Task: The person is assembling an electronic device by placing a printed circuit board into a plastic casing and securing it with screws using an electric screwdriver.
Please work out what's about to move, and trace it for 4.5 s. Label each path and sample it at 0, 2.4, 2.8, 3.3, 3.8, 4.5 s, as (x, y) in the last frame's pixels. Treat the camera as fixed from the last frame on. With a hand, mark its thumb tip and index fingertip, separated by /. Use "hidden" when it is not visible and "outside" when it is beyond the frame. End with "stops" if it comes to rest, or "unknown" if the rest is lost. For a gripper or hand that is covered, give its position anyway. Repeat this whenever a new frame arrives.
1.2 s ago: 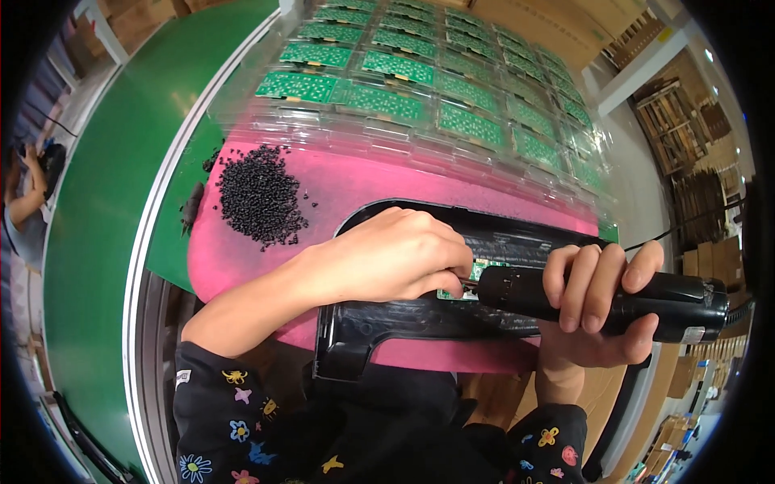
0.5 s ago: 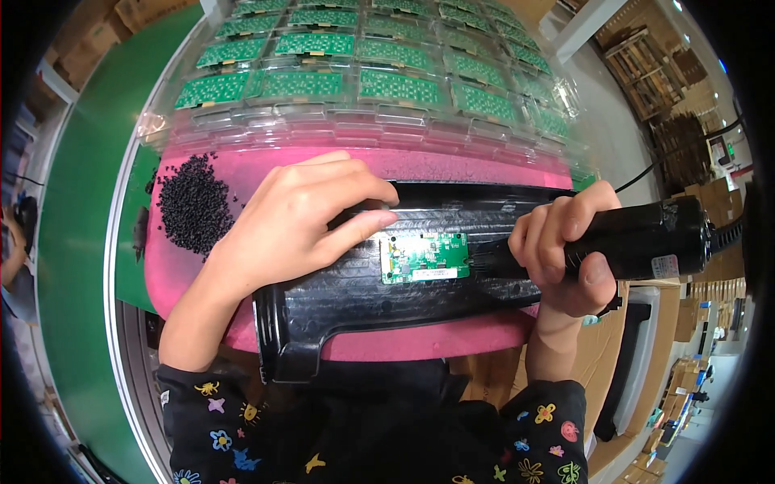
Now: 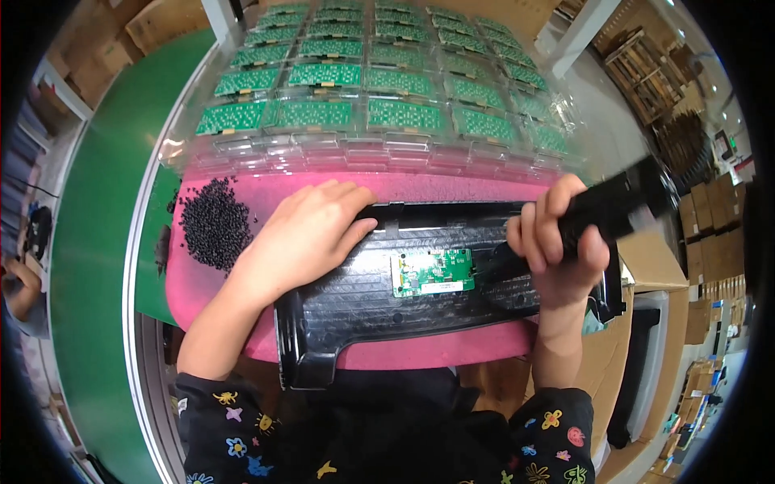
black electric screwdriver: (575, 221) (558, 195) stops
black plastic casing: (436, 271) hidden (89, 331) stops
black plastic casing: hidden (696, 392) (552, 309) (467, 293) (478, 302) (461, 302)
green circuit board: hidden hidden hidden hidden (335, 67) (381, 132)
left hand: (367, 226)/(365, 202) (144, 116)/(164, 89) (473, 272)/(479, 238) (417, 251)/(415, 231) (444, 248)/(432, 236) (364, 170)/(371, 116)

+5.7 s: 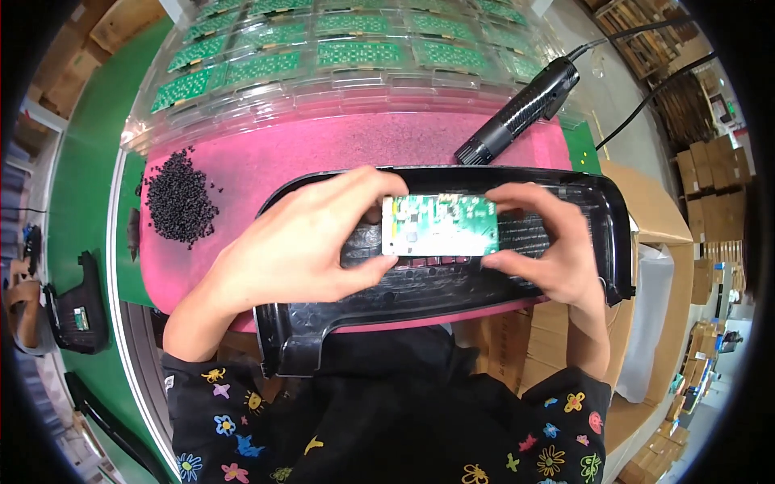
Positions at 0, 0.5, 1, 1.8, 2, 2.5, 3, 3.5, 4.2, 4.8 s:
black electric screwdriver: (518, 116) (518, 116) (518, 116) (582, 47) (530, 128) (538, 213) (558, 239) (505, 234) (579, 185) (554, 169)
green circuit board: (440, 225) (422, 248) (426, 246) (421, 240) stops
left hand: (384, 265)/(401, 195) (365, 273)/(386, 217) (370, 274)/(391, 217) (389, 260)/(390, 198) (392, 257)/(401, 207) (373, 218)/(373, 207) (381, 235)/(383, 214) (373, 247)/(371, 217) (372, 224)/(363, 212) (363, 257)/(361, 237)
right hand: (490, 266)/(493, 194) (472, 267)/(469, 215) (481, 270)/(479, 202) (578, 42)/(593, 3) (596, 37)/(521, 36) (708, 205)/(606, 104) (697, 371)/(687, 193) (603, 427)/(613, 198) (644, 179)/(579, 123) (588, 156)/(535, 116)

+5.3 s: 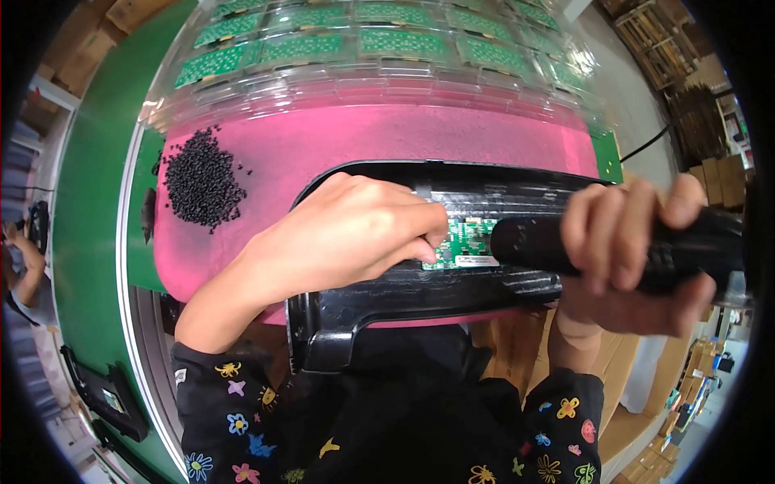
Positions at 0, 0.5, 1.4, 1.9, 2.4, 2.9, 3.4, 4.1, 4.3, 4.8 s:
black electric screwdriver: (618, 248) (614, 280) (586, 208) (573, 183) (567, 188) (596, 270) (596, 283) (592, 285) (581, 277) (571, 274)
left hand: (427, 260)/(421, 238) (447, 273)/(441, 243) (414, 154)/(406, 150) (413, 195)/(403, 185) (406, 218)/(403, 200) (433, 257)/(430, 237) (430, 274)/(424, 252) (421, 267)/(407, 251) (425, 241)/(402, 226) (420, 205)/(413, 201)
right hand: (702, 303)/(674, 196) (720, 366)/(724, 257) (664, 245)/(581, 125) (631, 180)/(539, 125) (599, 208)/(517, 126) (698, 378)/(692, 226) (680, 406)/(695, 271) (674, 386)/(648, 253) (635, 372)/(589, 242) (535, 418)/(504, 257)

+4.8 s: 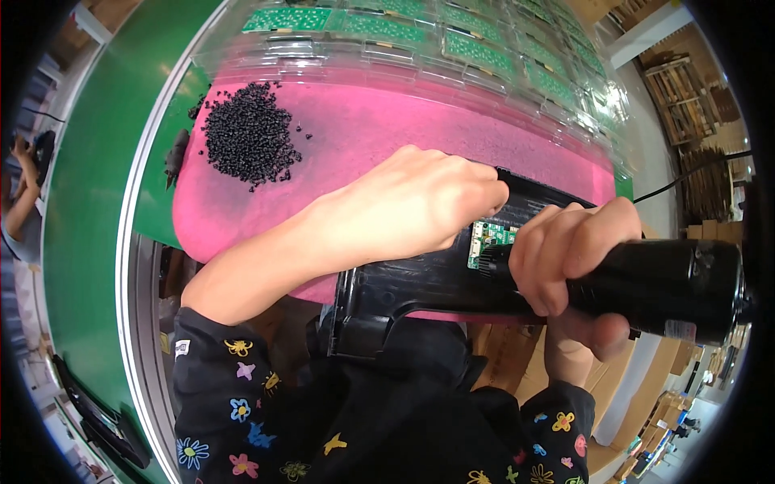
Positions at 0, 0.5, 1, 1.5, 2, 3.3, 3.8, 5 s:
black electric screwdriver: (612, 281) (638, 298) (647, 286) (639, 284) (582, 155) stops
black plastic casing: (503, 248) (503, 248) (503, 248) (503, 248) (497, 254) (68, 173) hidden hidden
white foam sheet: (628, 390) (628, 390) (628, 390) (628, 390) (628, 390) (628, 390) (618, 362) (646, 377)
left hand: (478, 206)/(470, 201) (484, 258)/(480, 244) (458, 251)/(487, 213) (462, 243)/(493, 211) (440, 182)/(452, 161) (74, 191)/(71, 183) (116, 119)/(108, 90) (355, 87)/(346, 32)
right hand: (614, 371)/(584, 254) (701, 376)/(697, 286) (680, 310)/(657, 250) (661, 305)/(636, 252) (661, 226)/(647, 188) (626, 378)/(639, 398) (591, 337)/(608, 333) (576, 354)/(586, 340)

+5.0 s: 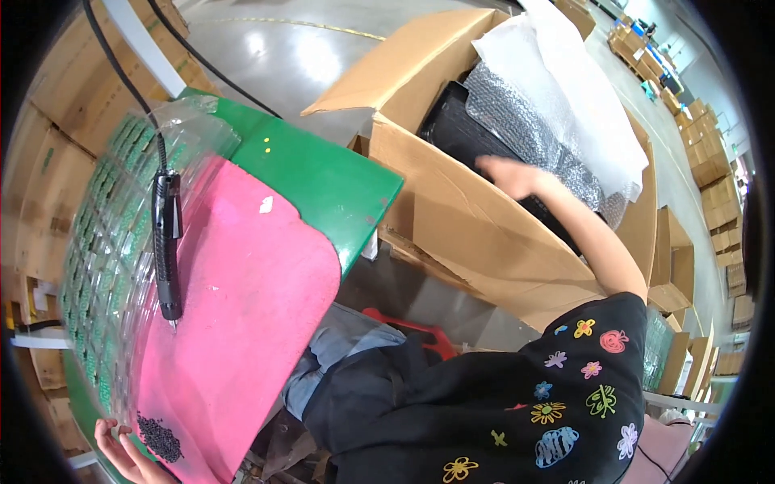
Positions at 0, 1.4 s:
black plastic casing: (496, 160) (599, 44)
left hand: (117, 428)/(103, 417) (173, 364)/(174, 352)
right hand: (488, 196)/(480, 172) outside

